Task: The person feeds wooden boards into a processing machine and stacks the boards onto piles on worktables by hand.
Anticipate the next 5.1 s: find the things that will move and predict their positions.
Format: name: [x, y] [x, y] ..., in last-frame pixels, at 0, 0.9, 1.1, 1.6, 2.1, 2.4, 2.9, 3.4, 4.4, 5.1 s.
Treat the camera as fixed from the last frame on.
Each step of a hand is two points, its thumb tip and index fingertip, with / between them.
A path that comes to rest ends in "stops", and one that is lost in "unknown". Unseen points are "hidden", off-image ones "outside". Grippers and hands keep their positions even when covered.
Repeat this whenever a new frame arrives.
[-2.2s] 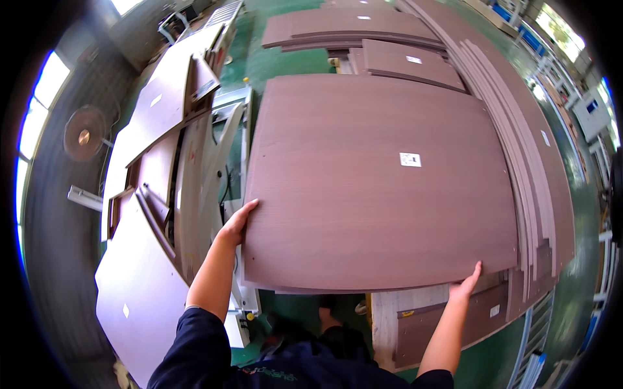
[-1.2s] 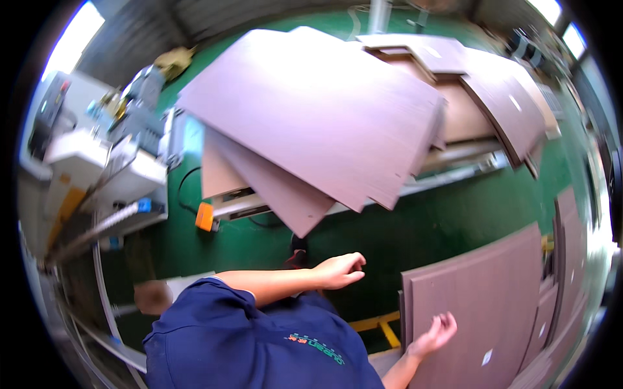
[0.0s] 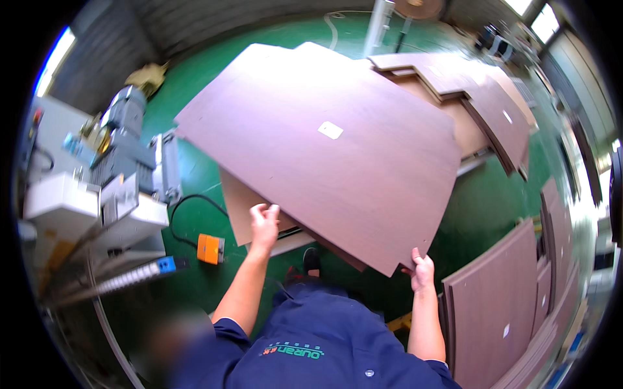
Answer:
large brown board with small corner notch: [326, 151] [418, 244] [447, 270] [466, 296] [494, 327] [512, 337] [516, 309] [508, 292] stops
large grooved board with deep corner notch: hidden [397, 149] [397, 149] [397, 149] [397, 149] [397, 149] [397, 149] [397, 149] [304, 129] [337, 146]
left hand: [271, 207]/[265, 207] [305, 236]/[304, 246] [349, 274]/[337, 285] [380, 187]/[360, 163] [428, 235]/[423, 215] [459, 259]/[457, 242] [469, 268]/[466, 254] [316, 229]/[309, 224] [296, 210]/[266, 205] [283, 207]/[285, 219]
right hand: [413, 248]/[410, 248] [414, 348]/[413, 344] [424, 380]/[422, 375] [406, 358]/[402, 347] [434, 372]/[424, 373] [451, 378]/[438, 384] [465, 365]/[460, 367] [390, 226]/[394, 224] [355, 241]/[373, 231] [361, 240]/[382, 235]

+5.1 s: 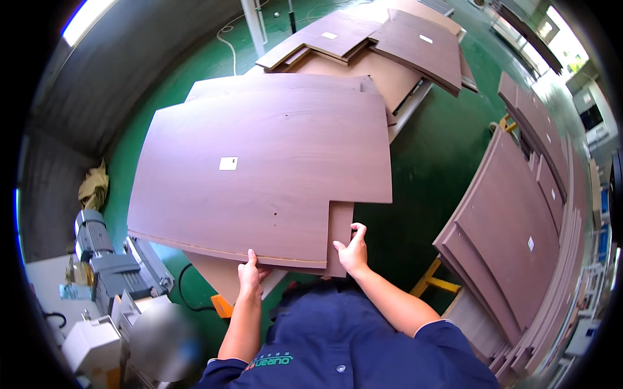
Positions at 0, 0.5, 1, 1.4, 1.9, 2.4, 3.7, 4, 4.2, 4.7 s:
large grooved board with deep corner notch: [258, 175] [251, 165] [240, 172] [296, 123] stops
small notched brown board with three holes: hidden hidden hidden outside outside outside [148, 321] [226, 311] [386, 312] [541, 285]
left hand: [251, 250]/[260, 257] [264, 235]/[274, 242] [267, 236]/[270, 244] [284, 302]/[289, 304] [233, 360]/[239, 356] [150, 383]/[154, 376] [160, 312]/[162, 304] [218, 319]/[226, 311] [276, 302]/[277, 274] [439, 261]/[449, 250]
right hand: [335, 241]/[354, 226] [348, 218]/[360, 205] [349, 216]/[360, 203] [357, 204]/[363, 193] [288, 257]/[283, 247] [257, 300]/[252, 292] [259, 310]/[257, 303] [320, 252]/[311, 259] [426, 212]/[388, 222] [509, 309]/[496, 281]

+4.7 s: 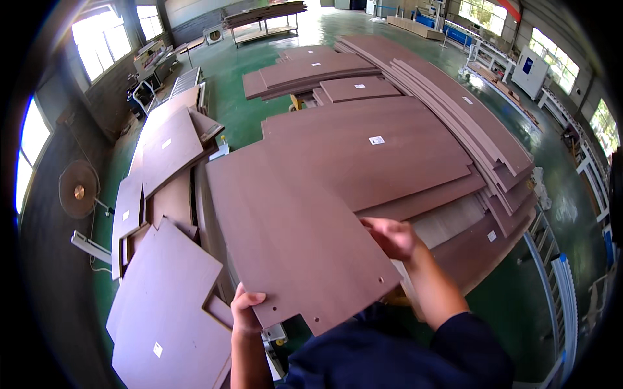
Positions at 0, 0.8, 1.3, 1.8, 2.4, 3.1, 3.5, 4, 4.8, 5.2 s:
small notched brown board with three holes: [292, 229] [343, 91] [350, 91] [350, 90] [358, 89] stops
left hand: [258, 297]/[271, 274] [231, 266]/[243, 269] [241, 285]/[252, 288] [243, 291]/[254, 299] [275, 292]/[285, 294] outside [380, 363]/[384, 356] outside outside outside
right hand: [386, 226]/[351, 225] [345, 107]/[348, 103] [347, 103]/[352, 101] [322, 106]/[330, 96] [330, 124]/[329, 119] [286, 361]/[280, 367] outside outside unknown

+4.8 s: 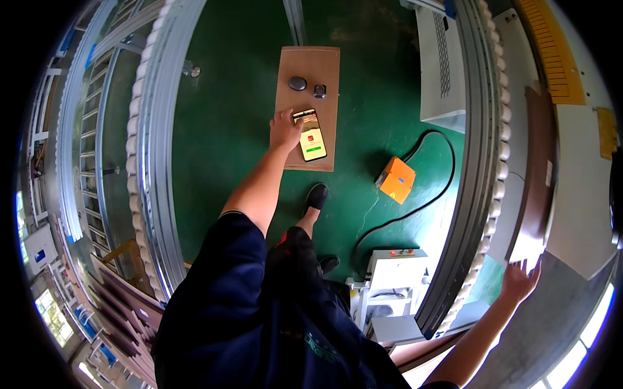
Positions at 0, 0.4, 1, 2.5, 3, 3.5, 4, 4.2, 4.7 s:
small narrow notched board with label: [537, 175] [522, 231] [504, 281] [424, 376] outside outside outside outside outside
left hand: [302, 120]/[290, 111] [312, 116]/[300, 113] [298, 121]/[289, 118] [416, 357]/[418, 355] outside outside outside outside [341, 364]/[340, 356]
right hand: [539, 264]/[532, 252] [507, 304]/[497, 300] [475, 336]/[471, 328] outside outside outside outside outside outside

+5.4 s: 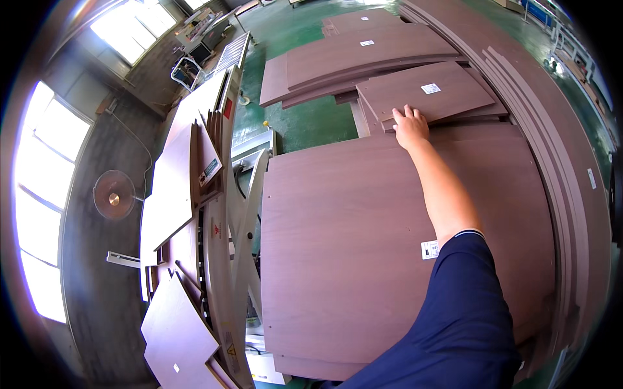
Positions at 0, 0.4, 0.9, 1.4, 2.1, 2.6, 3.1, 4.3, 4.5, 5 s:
right hand: [395, 125]/[395, 111] [403, 107]/[412, 98] [408, 109]/[412, 92] [299, 287]/[290, 275] outside outside outside outside/[366, 370] outside/[412, 370] outside

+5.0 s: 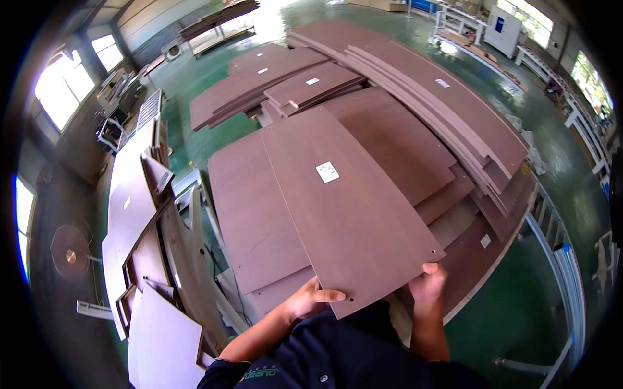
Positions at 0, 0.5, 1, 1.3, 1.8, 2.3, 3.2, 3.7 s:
long brown board with two corner holes: [343, 204] [347, 224] [314, 227] [278, 234] [246, 239] [315, 221] [485, 127] [477, 113]
left hand: [340, 299]/[350, 278] [338, 304]/[353, 281] [296, 291]/[317, 278] [247, 286]/[272, 277] [207, 278]/[235, 265] [263, 210]/[298, 216] [476, 159]/[473, 156] [484, 141]/[474, 148]
right hand: [427, 267]/[421, 240] [431, 293]/[428, 264] [422, 265]/[397, 261] [368, 280]/[353, 266] [325, 281]/[309, 267] [414, 282]/[377, 263] [519, 194]/[519, 176] [520, 165]/[525, 163]

